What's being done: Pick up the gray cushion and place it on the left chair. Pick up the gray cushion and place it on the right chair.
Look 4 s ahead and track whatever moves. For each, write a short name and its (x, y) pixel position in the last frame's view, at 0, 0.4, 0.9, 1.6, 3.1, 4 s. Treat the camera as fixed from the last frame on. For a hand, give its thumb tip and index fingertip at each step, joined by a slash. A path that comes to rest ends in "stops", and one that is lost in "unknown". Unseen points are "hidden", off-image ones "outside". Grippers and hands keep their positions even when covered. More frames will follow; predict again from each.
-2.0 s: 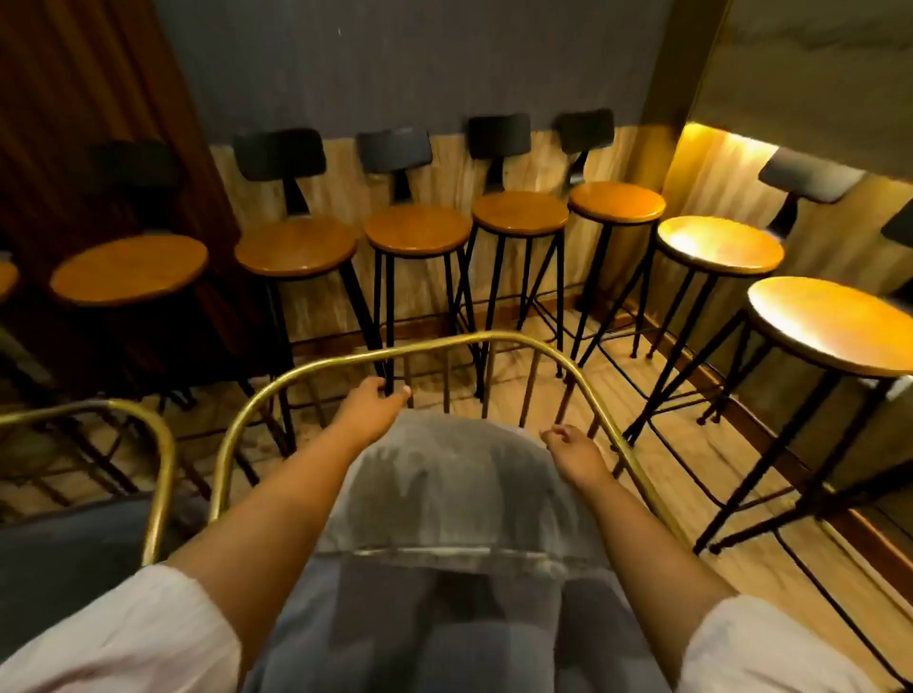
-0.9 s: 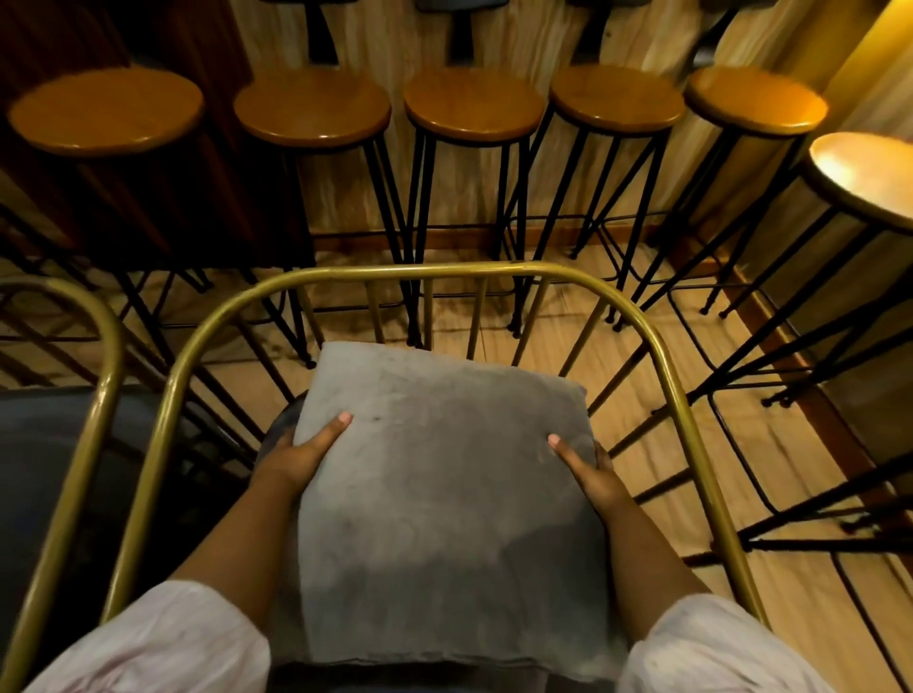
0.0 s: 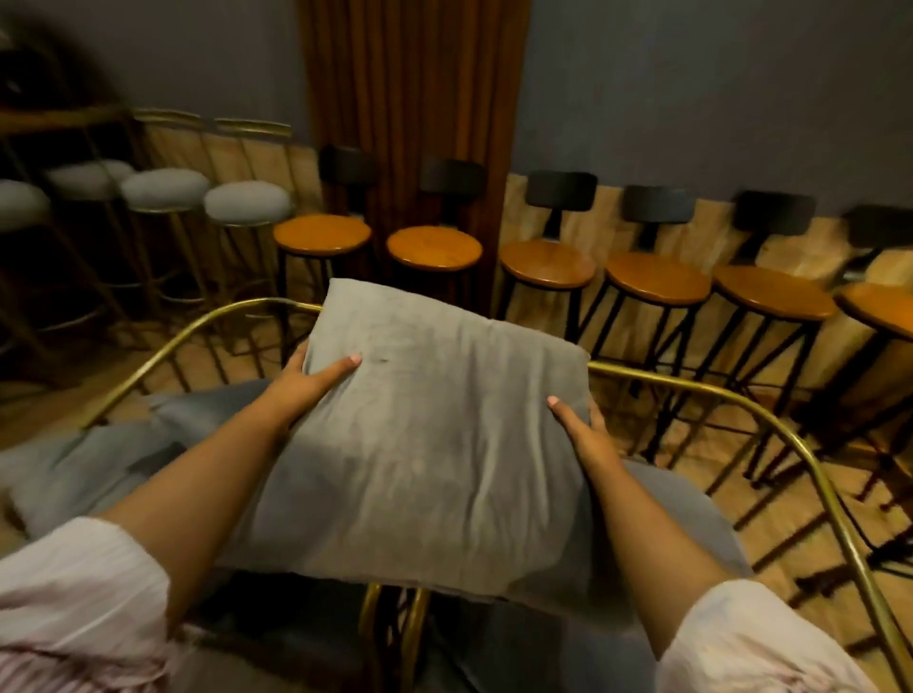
gray velvet cushion with dark spot: (428, 446) (322, 416) (295, 403) (308, 389) (439, 414) (439, 414)
blue-gray velvet cushion: (556, 650) (556, 650) (556, 650) (556, 650) (566, 630) (611, 627)
left hand: (357, 352)/(318, 335) (241, 335)/(200, 328) (247, 323)/(223, 319) (275, 316)/(258, 309) (546, 514)/(509, 492) (570, 557)/(528, 532)
right hand: (549, 393)/(582, 386) (413, 354)/(450, 347) (353, 350)/(388, 360) (364, 353)/(375, 359) (682, 624)/(713, 652) (714, 584)/(730, 575)

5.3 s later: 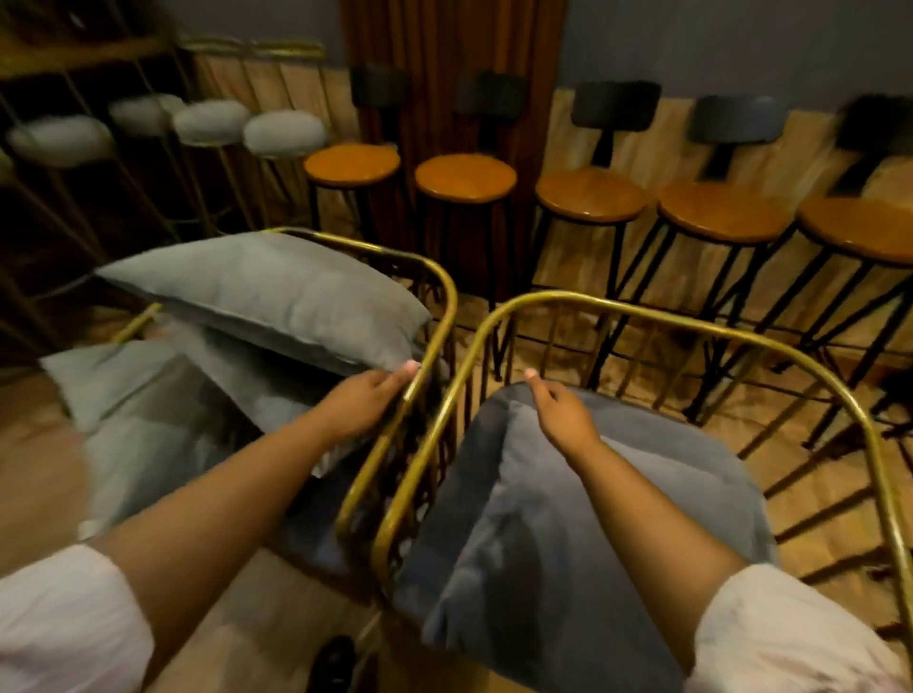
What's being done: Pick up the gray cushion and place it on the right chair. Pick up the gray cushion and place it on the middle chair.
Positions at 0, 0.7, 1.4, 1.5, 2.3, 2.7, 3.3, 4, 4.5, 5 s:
gray velvet cushion with dark spot: (285, 297) (285, 297) (261, 321) (265, 325) (286, 264) (429, 293) (690, 293) (655, 348) (647, 360) (655, 361)
left hand: (411, 363)/(406, 390) (245, 200)/(235, 205) (214, 235)/(207, 254) (222, 236)/(217, 258) (222, 161)/(219, 152) (373, 189)/(352, 159) (622, 282)/(553, 210) (597, 350)/(563, 299) (593, 358)/(557, 310) (606, 373)/(581, 341)
right hand: (528, 372)/(522, 413) (372, 253)/(398, 277) (365, 283)/(402, 311) (370, 291)/(404, 314) (393, 215)/(455, 231) (560, 230)/(620, 246) (818, 275)/(879, 278) (727, 365)/(800, 358) (715, 382)/(781, 377) (705, 380)/(723, 389)

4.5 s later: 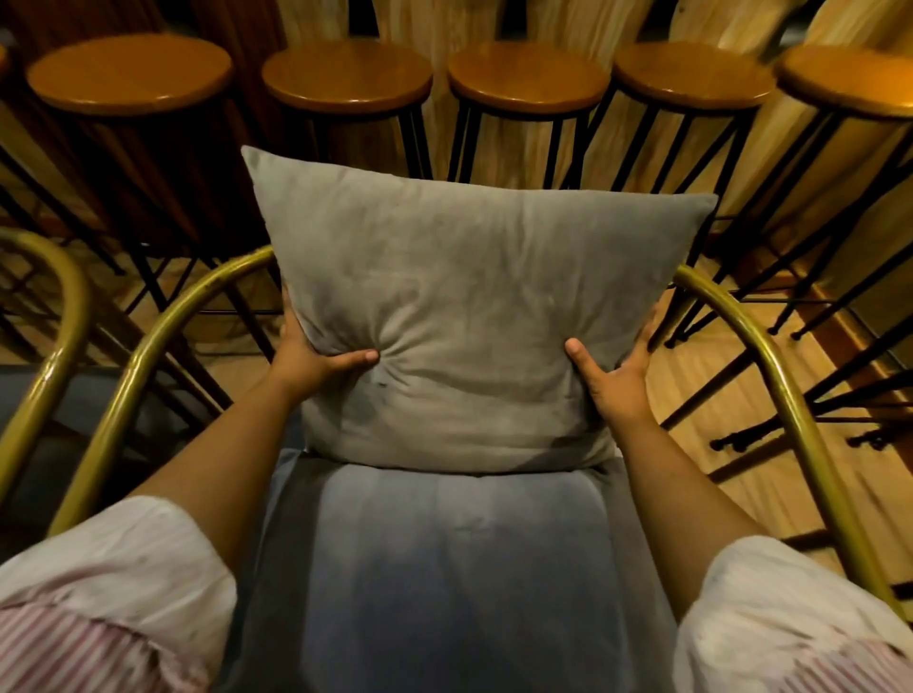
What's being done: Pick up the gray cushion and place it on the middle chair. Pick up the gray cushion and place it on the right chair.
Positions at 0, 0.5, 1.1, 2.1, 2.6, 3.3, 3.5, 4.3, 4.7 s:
left hand: (373, 352)/(293, 278) (361, 409)/(313, 345) unknown
right hand: (565, 340)/(650, 303) (546, 368)/(578, 356) outside outside outside/(6, 552) outside outside outside/(761, 643) outside/(698, 631)

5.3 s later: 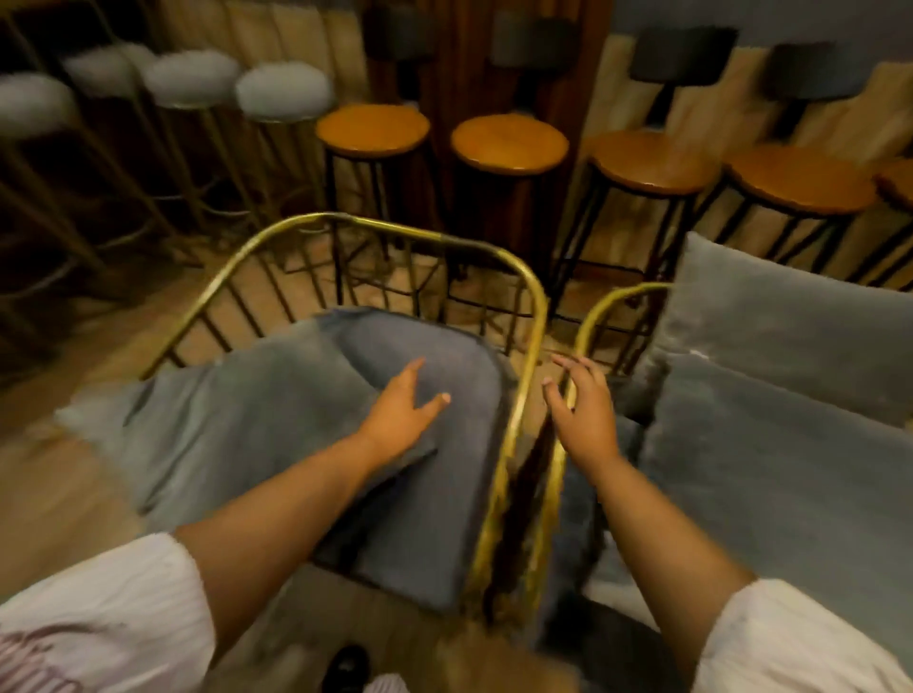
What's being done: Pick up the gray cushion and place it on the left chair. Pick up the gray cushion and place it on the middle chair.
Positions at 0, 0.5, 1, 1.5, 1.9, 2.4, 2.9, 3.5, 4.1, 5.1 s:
gray plush cushion with tag: (778, 493) (778, 493) (778, 493) (778, 493) (778, 493) (778, 493) (778, 493) (778, 493) (778, 493) (785, 453)
greenish-gray cushion with tag: (235, 436) (235, 436) (252, 457) (255, 443) (320, 426) (343, 448) (337, 457) (370, 396) stops
left hand: (448, 396)/(422, 360) (145, 383)/(99, 375) (171, 449)/(105, 467) (169, 411)/(130, 418) (260, 357)/(239, 352) (271, 402)/(253, 398) (269, 405)/(248, 399) (350, 363)/(350, 352) (739, 433)/(694, 428) (727, 337)/(666, 328)
right hand: (541, 384)/(546, 368) (330, 376)/(355, 376) (304, 367)/(344, 366) (334, 370)/(361, 372) (397, 393)/(438, 403) (415, 418)/(453, 428) (405, 433)/(447, 441) (433, 380)/(454, 376) (865, 507)/(892, 512) outside

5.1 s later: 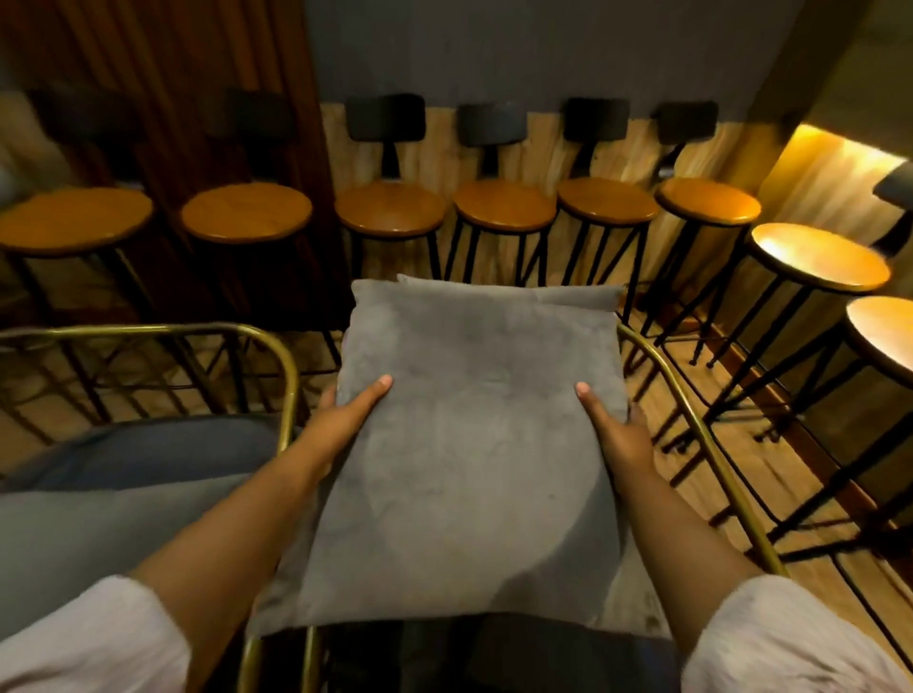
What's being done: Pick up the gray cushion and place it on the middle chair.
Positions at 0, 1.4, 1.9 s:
gray plush cushion with tag: (471, 457) (125, 374) (132, 383)
left hand: (387, 377)/(359, 377) (32, 369)/(17, 378) (47, 381)/(10, 382)
right hand: (580, 382)/(606, 389) (143, 398)/(226, 354) (166, 401)/(232, 360)

